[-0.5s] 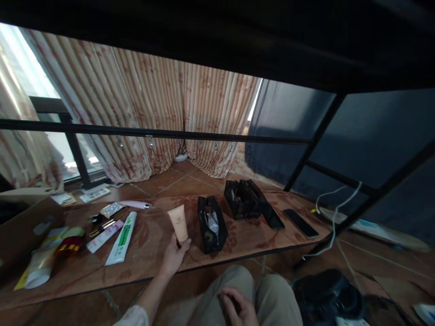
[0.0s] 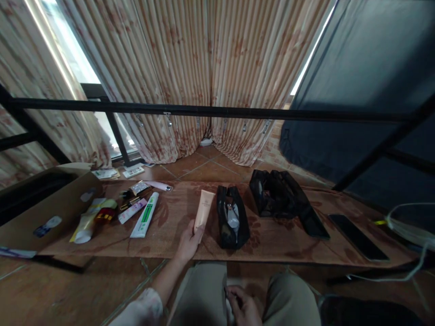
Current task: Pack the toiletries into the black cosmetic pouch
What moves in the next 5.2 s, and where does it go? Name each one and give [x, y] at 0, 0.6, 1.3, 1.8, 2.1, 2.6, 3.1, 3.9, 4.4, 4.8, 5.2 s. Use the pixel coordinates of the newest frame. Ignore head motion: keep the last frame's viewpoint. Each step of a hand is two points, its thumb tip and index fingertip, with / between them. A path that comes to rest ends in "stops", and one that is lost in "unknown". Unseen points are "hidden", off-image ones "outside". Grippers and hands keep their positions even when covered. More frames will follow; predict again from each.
peach cosmetic tube: [203, 213] [184, 213] [187, 217] [195, 214] [197, 214] [200, 212] [198, 212] [196, 215] stops
left hand: [202, 227]/[202, 227] [186, 219]/[189, 219] [187, 221]/[188, 218] [202, 236]/[200, 224] [203, 238]/[201, 226] [207, 236]/[203, 227] [204, 229]/[201, 224] [201, 226]/[201, 225] stops
right hand: [226, 293]/[222, 297] outside [221, 323]/outside [245, 279]/[239, 277] [255, 248]/[251, 244] [235, 252]/[240, 242] unknown

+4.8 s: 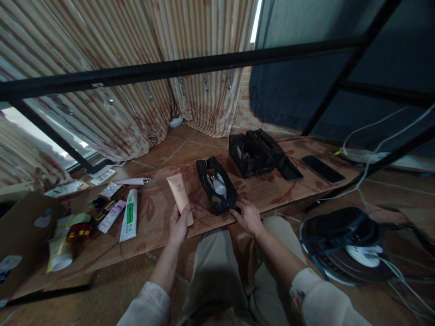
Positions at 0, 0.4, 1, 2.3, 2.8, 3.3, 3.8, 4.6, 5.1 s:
left hand: [189, 206]/[188, 204] [189, 205]/[188, 205] [188, 206]/[188, 204] [184, 207]/[188, 206] [185, 206]/[188, 205] [185, 206]/[189, 206] [186, 206]/[189, 206] [190, 209]/[186, 203] [198, 210]/[192, 207]

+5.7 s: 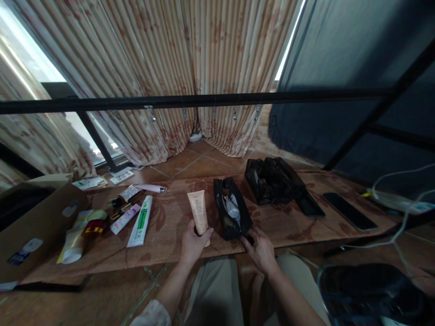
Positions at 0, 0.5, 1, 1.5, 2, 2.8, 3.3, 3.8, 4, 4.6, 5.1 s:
peach cosmetic tube: [200, 216] [199, 216] [201, 215] [201, 215] [201, 215] [199, 214] [180, 219] [180, 220] [180, 220] [184, 222] [183, 223]
left hand: [211, 229]/[204, 225] [211, 230]/[204, 225] [210, 231]/[205, 226] [211, 230]/[206, 226] [211, 231]/[205, 226] [204, 227]/[195, 215] [182, 223]/[188, 219] [175, 216]/[188, 218] [175, 217]/[190, 218] [183, 218]/[193, 221] [194, 222]/[192, 224]

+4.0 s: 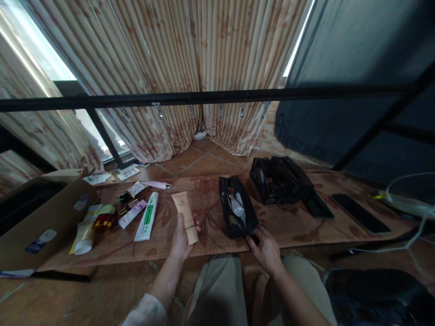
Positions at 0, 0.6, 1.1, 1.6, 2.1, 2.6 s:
peach cosmetic tube: [186, 216] [190, 218] [189, 219] [198, 215] [203, 215] [196, 214]
left hand: [181, 213]/[196, 215] [189, 214]/[199, 218] [199, 219]/[197, 220] [208, 223]/[204, 219] [207, 221]/[206, 222] [200, 218]/[190, 207]

